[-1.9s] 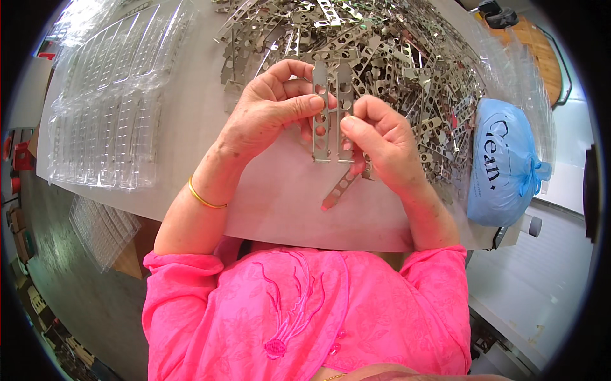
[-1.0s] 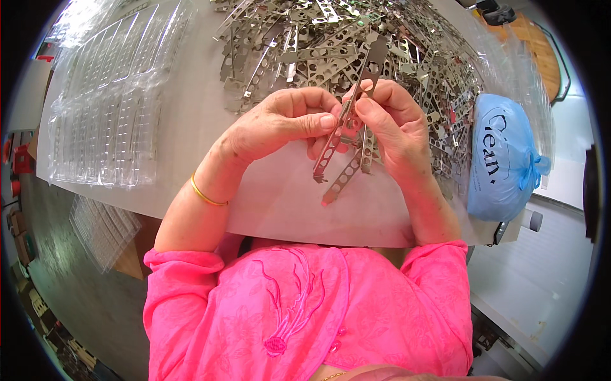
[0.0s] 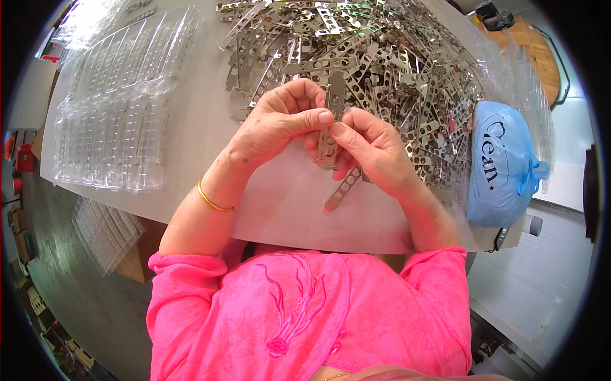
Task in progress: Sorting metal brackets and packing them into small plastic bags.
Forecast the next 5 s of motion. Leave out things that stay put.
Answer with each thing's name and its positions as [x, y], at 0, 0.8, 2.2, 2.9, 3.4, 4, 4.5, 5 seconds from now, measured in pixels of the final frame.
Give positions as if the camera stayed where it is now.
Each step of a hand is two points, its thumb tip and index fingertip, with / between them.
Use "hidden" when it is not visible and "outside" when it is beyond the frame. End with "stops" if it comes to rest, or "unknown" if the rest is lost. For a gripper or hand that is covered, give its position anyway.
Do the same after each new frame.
perforated metal bracket: [332, 119] [340, 139] [348, 115] [348, 114] [332, 116] [329, 104] [335, 104] [336, 108]
perforated metal bracket: [327, 124] [333, 145] hidden hidden hidden hidden hidden hidden
left hand: [328, 111]/[323, 107] [342, 138]/[336, 129] [337, 129]/[343, 126] [337, 129]/[342, 127] [329, 126]/[333, 130] [333, 115]/[331, 127] [336, 116]/[333, 127] [336, 118]/[330, 130]
right hand: [339, 127]/[336, 141] [354, 117]/[353, 108] [378, 102]/[373, 74] [367, 108]/[364, 94] [349, 115]/[349, 101] [534, 161]/[531, 159] [508, 160]/[509, 154] [517, 159]/[520, 150]

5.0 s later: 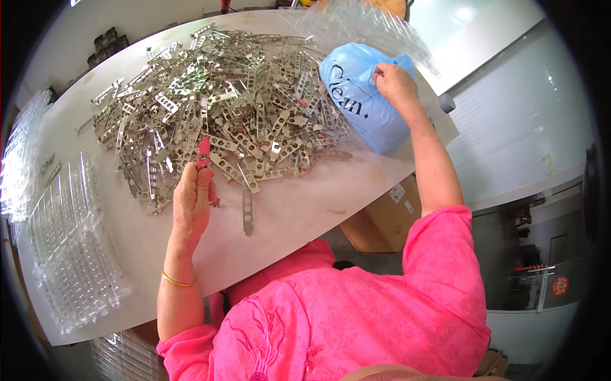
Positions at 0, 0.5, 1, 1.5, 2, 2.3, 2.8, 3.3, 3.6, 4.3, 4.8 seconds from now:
perforated metal bracket: [202, 162] [204, 161] [202, 161] [195, 163] [162, 160] [167, 156] [148, 157] [140, 167] stops
small clear plastic bag: hidden hidden [397, 63] [366, 41] [223, 136] [212, 154] [199, 156] [190, 143] [190, 142] [185, 146] [185, 150]
left hand: [206, 169]/[210, 180] [207, 170]/[212, 179] [207, 169]/[212, 178] [201, 170]/[211, 173] [166, 161]/[180, 147] [168, 164]/[180, 157] [153, 160]/[167, 160] [141, 164]/[156, 164] [141, 164]/[157, 164] [146, 163]/[157, 160] [148, 165]/[160, 163]
right hand: [379, 77]/[378, 68] [388, 69]/[388, 69] [405, 59]/[407, 58] [396, 48]/[395, 50] [242, 131]/[249, 134] [235, 147]/[243, 149] [237, 145]/[238, 145] [246, 131]/[247, 132] [243, 134]/[238, 127] [226, 149]/[227, 143] [218, 158]/[221, 145]

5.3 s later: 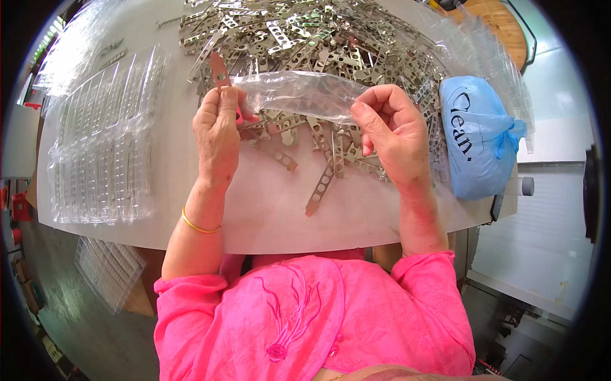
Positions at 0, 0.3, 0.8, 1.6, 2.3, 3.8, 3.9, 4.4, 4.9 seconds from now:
perforated metal bracket: [226, 88] [228, 87] [230, 88] [235, 87] [301, 113] [251, 93] [250, 93] [260, 98] [262, 96]
small clear plastic bag: [298, 93] [301, 94] [304, 91] [309, 89] [324, 123] [340, 85] [340, 85] [338, 85] [348, 80]
left hand: [232, 89]/[246, 96] [233, 90]/[249, 98] [236, 91]/[251, 97] [241, 91]/[255, 98] [292, 121]/[291, 124] [253, 93]/[268, 101] [253, 93]/[269, 102] [264, 100]/[279, 113] [262, 101]/[280, 111]
right hand: [359, 109]/[361, 105] [364, 104]/[364, 101] [368, 95]/[368, 97] [370, 93]/[368, 95] [350, 119]/[349, 116] [397, 84]/[394, 84] [398, 84]/[395, 83] [391, 86]/[388, 86] [386, 87]/[378, 87]

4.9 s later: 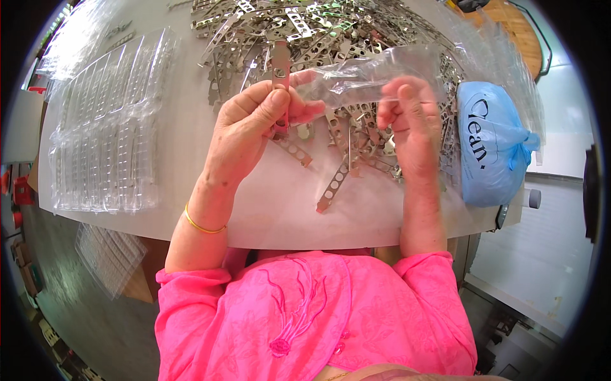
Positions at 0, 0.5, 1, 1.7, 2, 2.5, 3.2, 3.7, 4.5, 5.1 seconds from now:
perforated metal bracket: [281, 86] [293, 93] [307, 123] [311, 135] [314, 134] [317, 134] [332, 145] [327, 133] [330, 130] [330, 137]
small clear plastic bag: [372, 76] [389, 91] [403, 89] [385, 101] [387, 102] [380, 102] [371, 126] [356, 111] [347, 118] [346, 125]
left hand: [280, 90]/[299, 102] [295, 99]/[308, 120] [319, 126]/[317, 148] [325, 138]/[325, 107] [325, 141]/[328, 100] [331, 140]/[334, 101] [331, 150]/[346, 125] [329, 140]/[330, 131] [328, 136]/[326, 138] [328, 147]/[337, 123]
right hand: [410, 87]/[402, 85] [404, 88]/[395, 97] [421, 87]/[411, 94] [390, 100]/[381, 109] [394, 101]/[384, 106] [371, 117]/[366, 115] [329, 170]/[325, 151] [337, 147]/[331, 109] [348, 135]/[338, 97] [344, 147]/[335, 101]

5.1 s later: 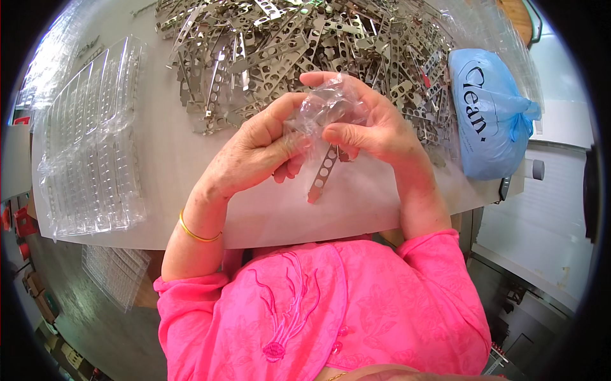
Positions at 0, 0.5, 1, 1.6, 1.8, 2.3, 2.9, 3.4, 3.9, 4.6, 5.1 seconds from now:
perforated metal bracket: [310, 124] [310, 118] [315, 128] [311, 122] [313, 122] [321, 115] [333, 90] [334, 88] [347, 80] [343, 94] [345, 90]
small clear plastic bag: [327, 109] [322, 109] [327, 117] [318, 121] [317, 119] [326, 108] [328, 88] [331, 88] [321, 79] [338, 94] [341, 90]
left hand: [309, 135]/[317, 107] [309, 132]/[310, 125] [314, 137]/[314, 131] [312, 135]/[308, 132] [310, 136]/[306, 133] [297, 108]/[297, 105] [273, 91]/[275, 94] [283, 109]/[281, 103] [244, 78]/[238, 72] [308, 105]/[297, 97] [304, 106]/[288, 106]
right hand: [326, 133]/[312, 84] [324, 132]/[313, 101] [319, 143]/[306, 91] [328, 126]/[320, 113] [320, 123]/[316, 114] [345, 97]/[345, 104] [369, 71]/[361, 79] [367, 74]/[358, 79] [379, 72]/[373, 76] [386, 74]/[380, 76] [381, 76]/[376, 75]

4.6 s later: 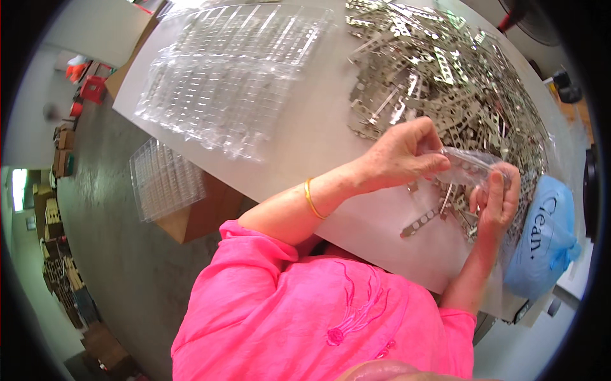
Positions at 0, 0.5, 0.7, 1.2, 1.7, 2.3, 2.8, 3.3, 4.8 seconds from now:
perforated metal bracket: [470, 170] [472, 167] [475, 168] [475, 171] [476, 167] [256, 79] [89, 106] [123, 88] [95, 113]
small clear plastic bag: [466, 168] [470, 166] [472, 166] [472, 170] [475, 167] [253, 80] [90, 105] [123, 88] [94, 118]
left hand: [446, 163]/[439, 153] [442, 162]/[431, 155] [443, 160]/[427, 154] [442, 163]/[422, 155] [456, 172]/[457, 147] [286, 79]/[289, 76] [150, 79]/[150, 77] [164, 81]/[167, 77] [154, 106]/[158, 111]
right hand: [501, 172]/[496, 171] [497, 171]/[493, 168] [497, 170]/[494, 164] [492, 172]/[492, 164] [495, 179]/[498, 177] [492, 226]/[501, 209] [472, 261]/[470, 266] [471, 260]/[469, 266] [463, 281]/[468, 262]

